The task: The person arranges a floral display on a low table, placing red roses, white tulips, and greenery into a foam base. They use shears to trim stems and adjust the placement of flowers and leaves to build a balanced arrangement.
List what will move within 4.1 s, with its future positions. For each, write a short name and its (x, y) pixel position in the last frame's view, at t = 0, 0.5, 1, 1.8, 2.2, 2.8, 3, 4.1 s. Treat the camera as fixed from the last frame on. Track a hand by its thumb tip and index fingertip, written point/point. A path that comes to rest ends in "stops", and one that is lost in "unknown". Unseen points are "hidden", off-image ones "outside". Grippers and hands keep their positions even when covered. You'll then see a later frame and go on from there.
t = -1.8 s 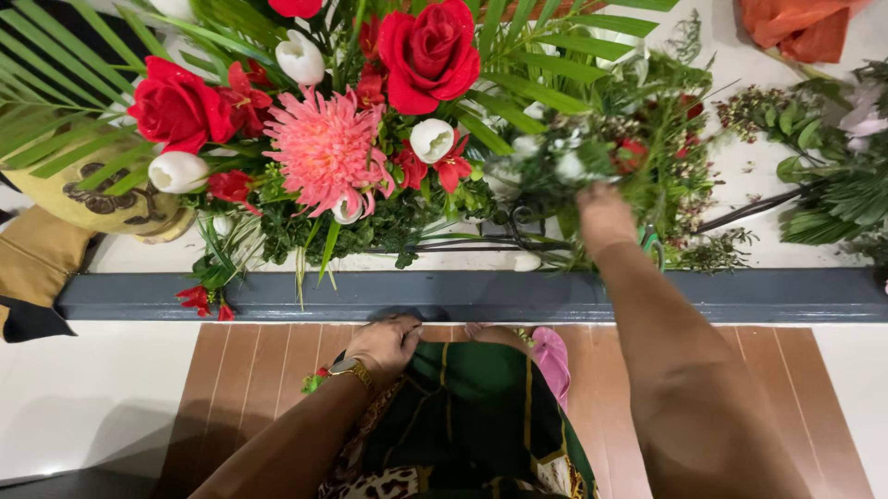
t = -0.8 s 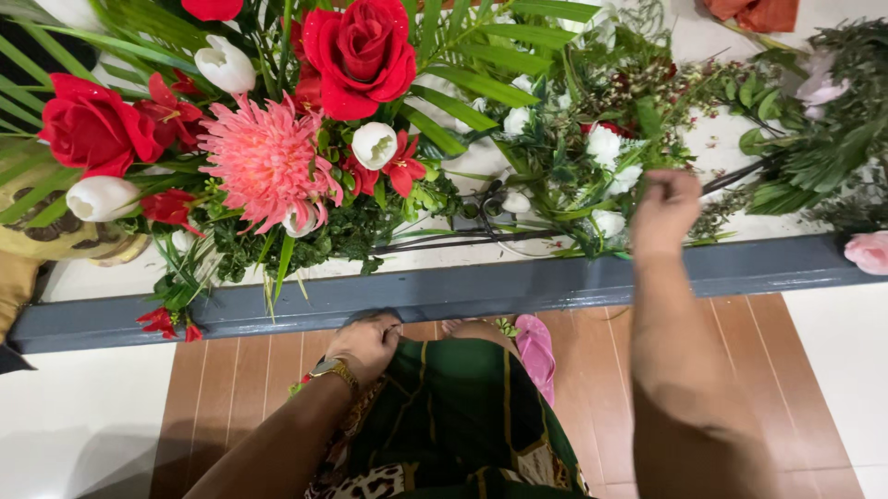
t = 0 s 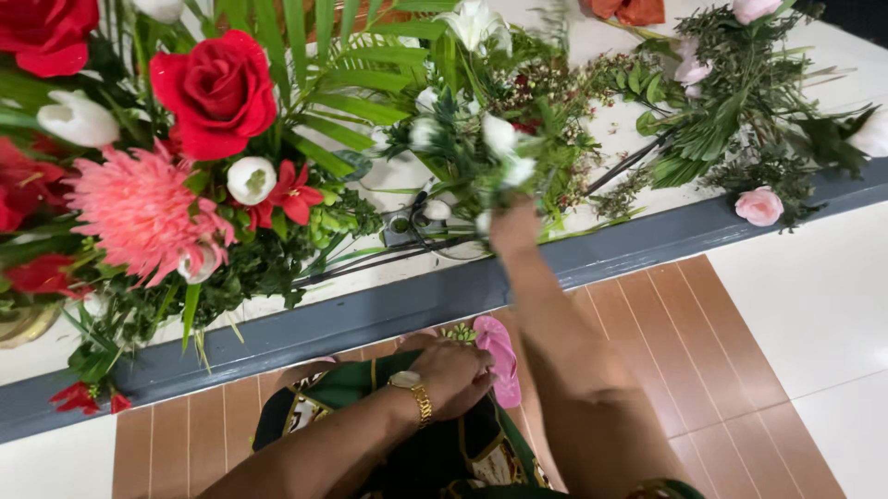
green-handled scissors: hidden hidden hidden (493, 237) (438, 205) (548, 158) (546, 154) (572, 248)
small white flower spray with leaves: (505, 155) (458, 171) stops
left hand: (495, 382)/(486, 376) (486, 374)/(484, 370) (481, 374)/(475, 375) (480, 373)/(483, 367) (481, 373)/(483, 368) (471, 348)/(481, 341) (464, 319)/(472, 312) (503, 167)/(503, 156)
right hand: (495, 209)/(508, 196) (445, 229)/(439, 213) (478, 220)/(502, 202) (489, 246)/(508, 216) (446, 250)/(444, 194) (545, 165)/(565, 162) (544, 164)/(561, 159) (544, 265)/(563, 236)

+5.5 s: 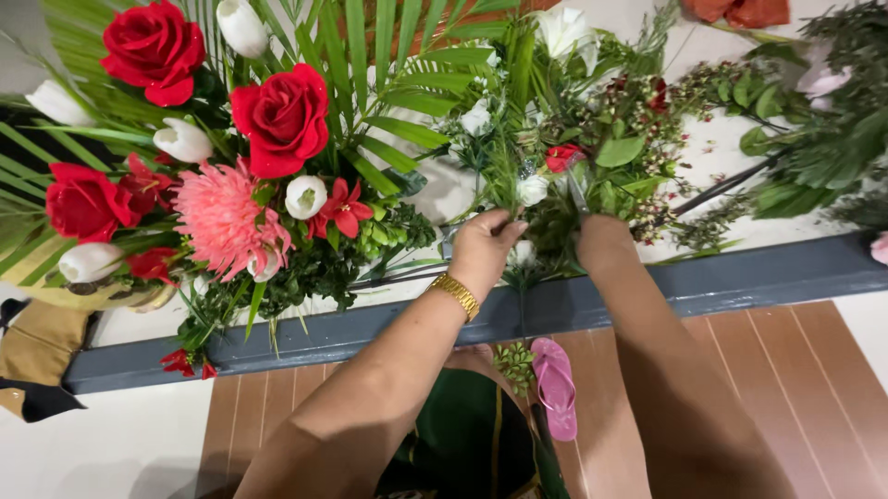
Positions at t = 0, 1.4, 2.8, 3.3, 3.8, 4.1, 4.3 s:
green-handled scissors: (579, 208) (519, 240) stops
feathery green fern sprig: (587, 177) (587, 177) (587, 177) (590, 196) (616, 124) (636, 122) (675, 114)
left hand: (526, 224)/(519, 221) (284, 300)/(287, 303) (311, 298)/(317, 294) (373, 306)/(377, 299) (476, 261)/(483, 248) (536, 203)/(537, 182) (562, 172)/(565, 148)
right hand: (577, 234)/(587, 219) (398, 163)/(376, 145) (448, 198)/(446, 182) (577, 224)/(584, 221) (561, 195)/(579, 189) (533, 207)/(546, 196) (539, 203)/(548, 189)

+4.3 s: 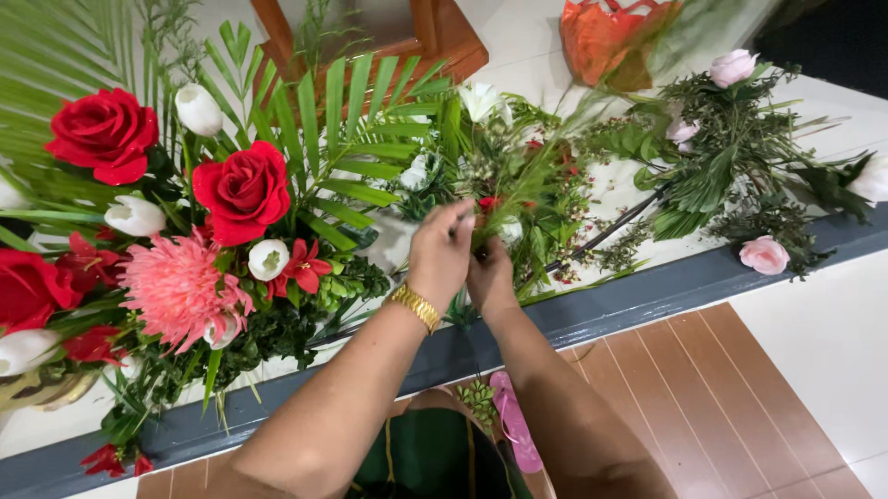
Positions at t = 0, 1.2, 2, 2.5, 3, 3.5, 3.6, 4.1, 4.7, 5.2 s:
green-handled scissors: (452, 285) (452, 285) (489, 273) (474, 279) (466, 275) (457, 284) (455, 285) (447, 293) stops
feathery green fern sprig: (534, 169) (443, 202) (440, 197) (439, 192) (410, 204) (428, 242) (432, 272) (346, 352) (25, 482) (61, 358)
left hand: (472, 220)/(472, 200) (483, 151)/(489, 148) (454, 197)/(452, 210) (455, 208)/(449, 209) (455, 221)/(451, 220) (446, 255)/(445, 250) (437, 296)/(438, 287) (337, 369)/(336, 357) (142, 421)/(145, 415) (165, 305)/(157, 293)
right hand: (461, 249)/(468, 235) (488, 275)/(483, 269) (480, 285)/(482, 273) (466, 294)/(460, 275) (459, 266)/(449, 270) (476, 277)/(485, 264) (475, 263)/(482, 260) (359, 349)/(350, 344) (322, 398)/(314, 392) (439, 333)/(437, 326)

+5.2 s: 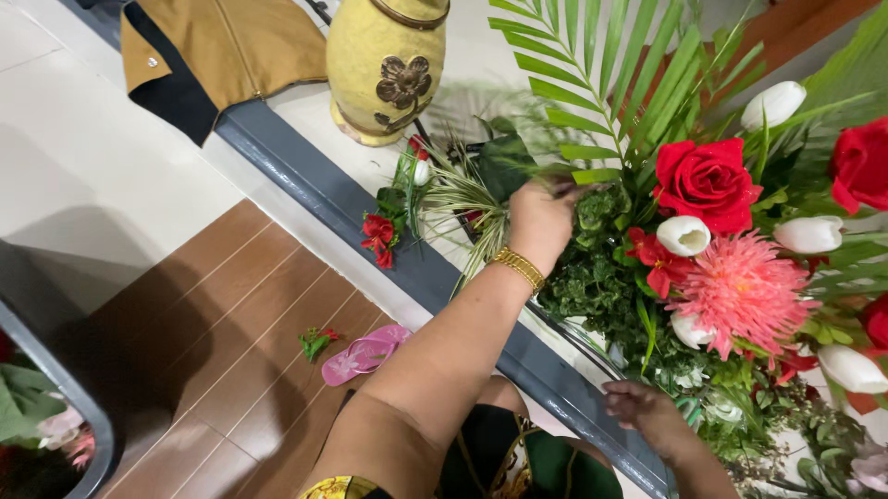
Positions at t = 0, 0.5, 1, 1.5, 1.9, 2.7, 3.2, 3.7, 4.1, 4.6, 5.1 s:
feathery green fern sprig: (520, 146) (570, 142) (548, 170) (546, 164) (558, 171) hidden hidden hidden hidden hidden hidden
pale variegated grass bunch: (465, 201) (465, 201) (465, 201) (465, 201) (465, 201) (465, 201) (465, 201) (477, 174) (469, 142) (417, 118) (698, 392)
left hand: (581, 189)/(587, 175) (583, 204)/(601, 185) (584, 202)/(598, 183) (552, 186)/(573, 183) (579, 220)/(589, 186) (430, 218)/(432, 210) (507, 248)/(508, 242) (511, 225)/(515, 212) (448, 145)/(453, 125) (320, 117)/(330, 93) (492, 323)/(502, 270)
right hand: (613, 403)/(606, 391) (657, 371)/(665, 358) (675, 331)/(668, 320) (668, 326)/(657, 312) (673, 308)/(660, 293) (606, 332)/(601, 324) (512, 353)/(530, 335) (510, 355)/(527, 339) (507, 344)/(521, 327) (452, 308)/(446, 308) (534, 319)/(533, 290)

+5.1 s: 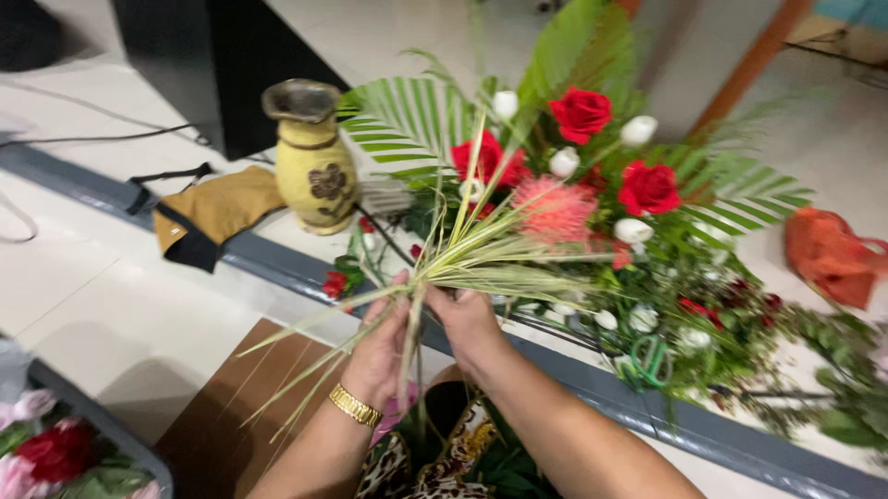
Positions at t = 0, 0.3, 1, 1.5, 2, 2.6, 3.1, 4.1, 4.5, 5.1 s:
pale variegated grass bunch: (465, 256) (618, 279) (836, 365) (822, 373) (751, 285) (620, 342) (593, 294) (546, 341) (525, 328) (733, 359)
left hand: (405, 300)/(409, 274) (453, 331)/(455, 312) (511, 393)/(519, 391) (506, 398)/(512, 395) (496, 399)/(501, 393) (500, 388)/(504, 379) (498, 384)/(502, 377) (497, 315)/(505, 313) (515, 350)/(520, 347) (527, 376)/(529, 359)
right hand: (418, 281)/(419, 270) (542, 299)/(536, 292) (744, 354)/(749, 352) (718, 363)/(730, 354) (669, 298)/(669, 291) (566, 332)/(569, 320) (557, 290)/(562, 291) (509, 351)/(506, 336) (548, 357)/(547, 333) (667, 348)/(671, 340)

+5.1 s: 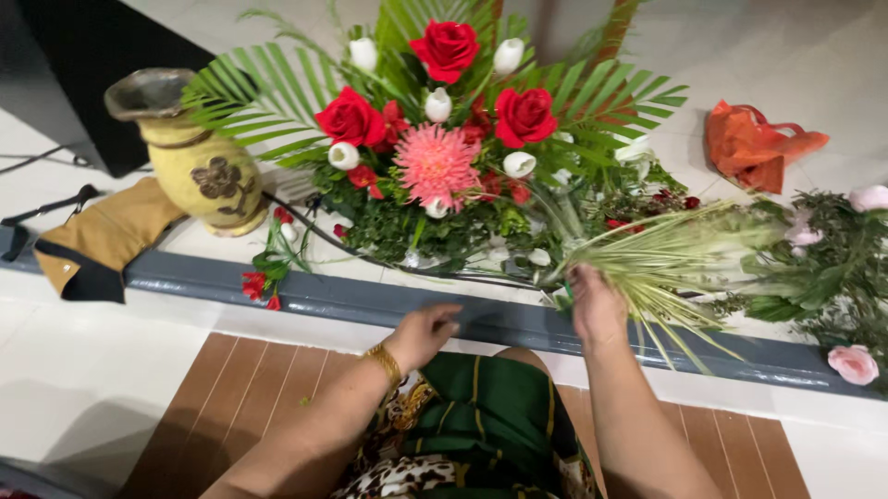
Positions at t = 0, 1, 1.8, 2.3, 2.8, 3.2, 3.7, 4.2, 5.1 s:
pale variegated grass bunch: (638, 263) (583, 224) (797, 185) (648, 92) (565, 77) (638, 171) (789, 226) (760, 236) (760, 236)
left hand: (457, 328)/(459, 311) (444, 357)/(445, 353) (445, 354)/(447, 351) (435, 361)/(438, 352) (435, 352)/(434, 348) (441, 345)/(442, 337) (456, 345)/(454, 338) (455, 318)/(476, 291) (439, 321)/(448, 313)
right hand: (587, 265)/(591, 257) (523, 224)/(526, 203) (741, 168)/(732, 167) (604, 86)/(595, 88) (548, 118)/(545, 121) (618, 203)/(618, 209) (818, 229)/(824, 227) (541, 303)/(545, 279) (496, 320)/(496, 312)

